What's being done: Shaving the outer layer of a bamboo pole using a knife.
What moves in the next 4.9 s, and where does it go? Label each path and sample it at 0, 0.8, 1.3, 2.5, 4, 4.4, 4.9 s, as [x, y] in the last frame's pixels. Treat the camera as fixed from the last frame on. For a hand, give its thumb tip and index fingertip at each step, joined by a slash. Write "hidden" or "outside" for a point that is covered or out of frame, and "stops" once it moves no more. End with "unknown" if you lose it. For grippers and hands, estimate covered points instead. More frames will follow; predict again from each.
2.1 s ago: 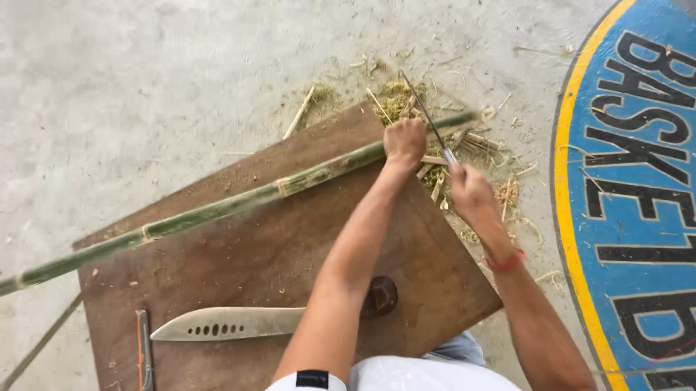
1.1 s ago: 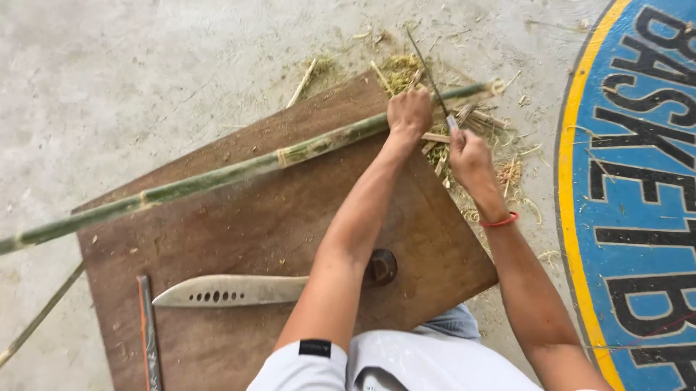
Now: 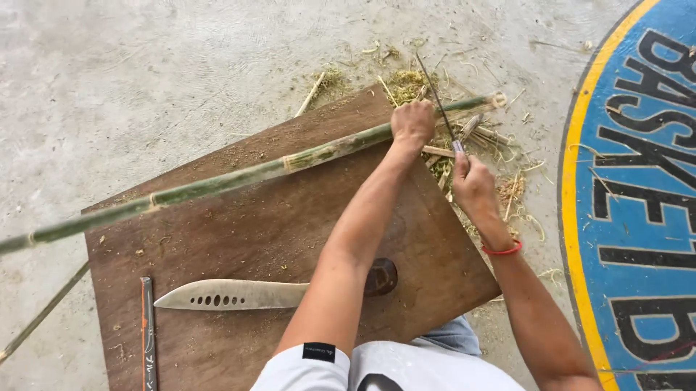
thin-bladed hand saw: [446, 121] [443, 118] [445, 119] [451, 126] [478, 160] [482, 174] [459, 145]
left hand: [426, 108]/[422, 122] [422, 124]/[417, 130] [423, 117]/[416, 119] [423, 118]/[420, 125] [421, 113]/[421, 126] [427, 110]/[421, 124] [421, 109]/[416, 124]
right hand: [460, 160]/[460, 177] [459, 154]/[457, 169] [463, 156]/[459, 174] [465, 153]/[463, 172] [500, 198]/[494, 220] [505, 213]/[501, 237] [477, 185]/[474, 204]

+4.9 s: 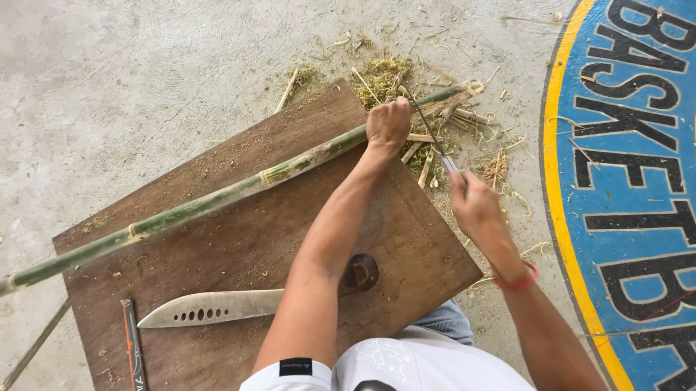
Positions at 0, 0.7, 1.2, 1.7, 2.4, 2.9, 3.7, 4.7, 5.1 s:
long green bamboo pole: [245, 187] [245, 175] [250, 159] [251, 180] [245, 165] [244, 167] [243, 163] [248, 161] [244, 165]
thin-bladed hand saw: [434, 138] [448, 160] [433, 120] [442, 135] [440, 137] [460, 176] [441, 146] [430, 116] [419, 96]
right hand: [454, 176]/[453, 195] [465, 196]/[468, 208] [447, 148]/[451, 166] [460, 168]/[457, 189] [458, 171]/[457, 192] [485, 215]/[485, 234] [458, 186]/[455, 206] [446, 146]/[446, 164] [434, 131]/[432, 152]

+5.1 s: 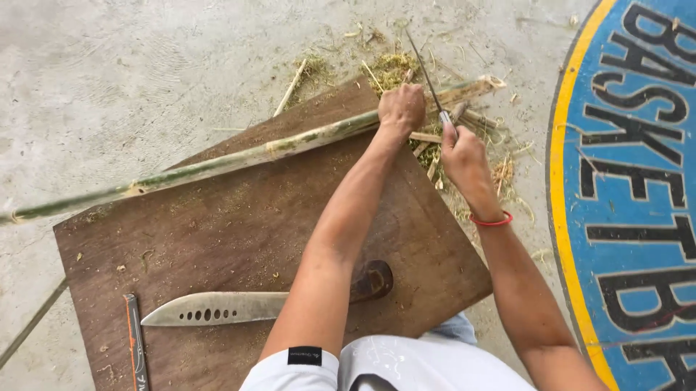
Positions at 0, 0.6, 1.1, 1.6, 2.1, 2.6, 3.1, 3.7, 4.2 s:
right hand: [448, 130]/[444, 151] [448, 130]/[447, 151] [447, 119]/[448, 136] [445, 123]/[444, 139] [453, 141]/[452, 161] [447, 136]/[447, 157] [444, 131]/[446, 147] [447, 115]/[445, 137] [448, 119]/[444, 147]

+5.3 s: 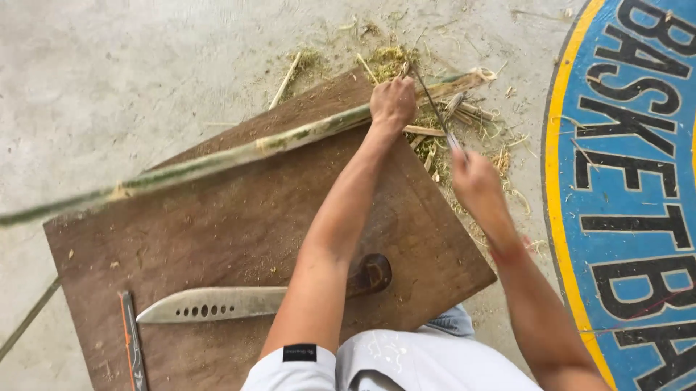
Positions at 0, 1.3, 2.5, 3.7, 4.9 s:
thin-bladed hand saw: [440, 119] [430, 99] [449, 145] [431, 115] [445, 144]
left hand: [402, 90]/[402, 98] [409, 104]/[405, 98] [402, 103]/[398, 117] [410, 96]/[401, 110] [404, 103]/[405, 116]
right hand: [456, 151]/[455, 173] [448, 128]/[443, 151] [469, 180]/[465, 201] [445, 142]/[443, 161] [459, 175]/[462, 191]

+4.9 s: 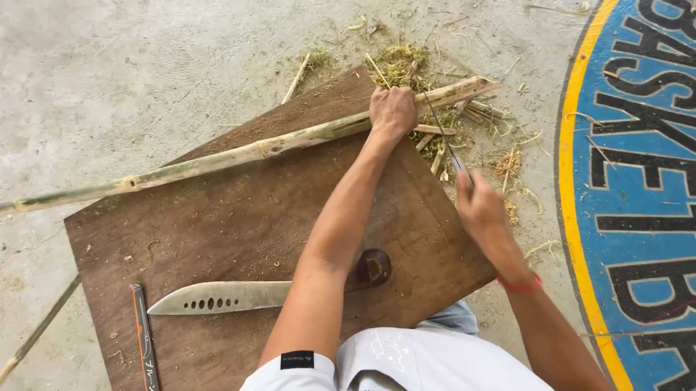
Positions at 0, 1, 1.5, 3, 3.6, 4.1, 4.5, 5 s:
thin-bladed hand saw: [447, 142] [437, 117] [433, 100] [435, 95] [436, 101] [433, 95] [436, 108] [438, 109]
left hand: [407, 101]/[408, 113] [411, 91]/[410, 110] [415, 100]/[412, 115] [416, 98]/[415, 108] [419, 91]/[414, 111] stops
right hand: [461, 175]/[464, 190] [451, 147]/[455, 163] [442, 125]/[445, 146] [448, 123]/[450, 143] [452, 131]/[452, 149] [446, 125]/[449, 143] [446, 136]/[451, 148] [450, 139]/[455, 156]

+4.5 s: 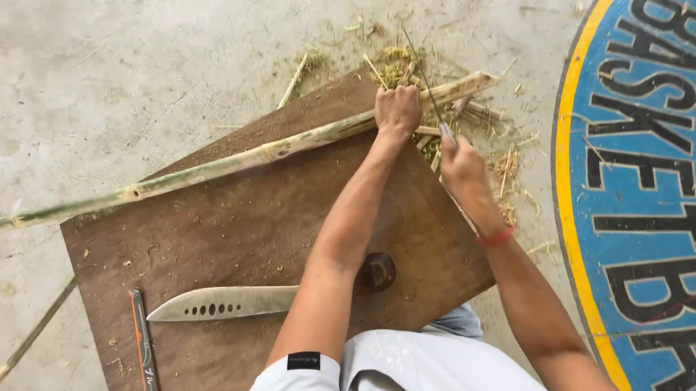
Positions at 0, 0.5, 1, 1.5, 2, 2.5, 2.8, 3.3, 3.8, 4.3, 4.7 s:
thin-bladed hand saw: [436, 109] [438, 109] [445, 118] [454, 136] [452, 134] [457, 146] [446, 125] [429, 101] [428, 92] [444, 122] [463, 146]
left hand: [414, 92]/[411, 109] [413, 92]/[410, 106] [410, 86]/[411, 102] [409, 87]/[406, 106] [411, 85]/[409, 99] [409, 86]/[405, 106] [403, 92]/[405, 106] [405, 96]/[404, 109] [407, 106]/[404, 110] [408, 91]/[403, 102] [410, 90]/[409, 100]
right hand: [446, 136]/[451, 148] [450, 139]/[455, 156] [457, 151]/[463, 164] [470, 172]/[473, 186] [469, 167]/[471, 184] [476, 182]/[472, 205] [463, 158]/[463, 180] [446, 128]/[445, 139] [450, 124]/[442, 143] [465, 156]/[459, 177] [486, 181]/[485, 207]

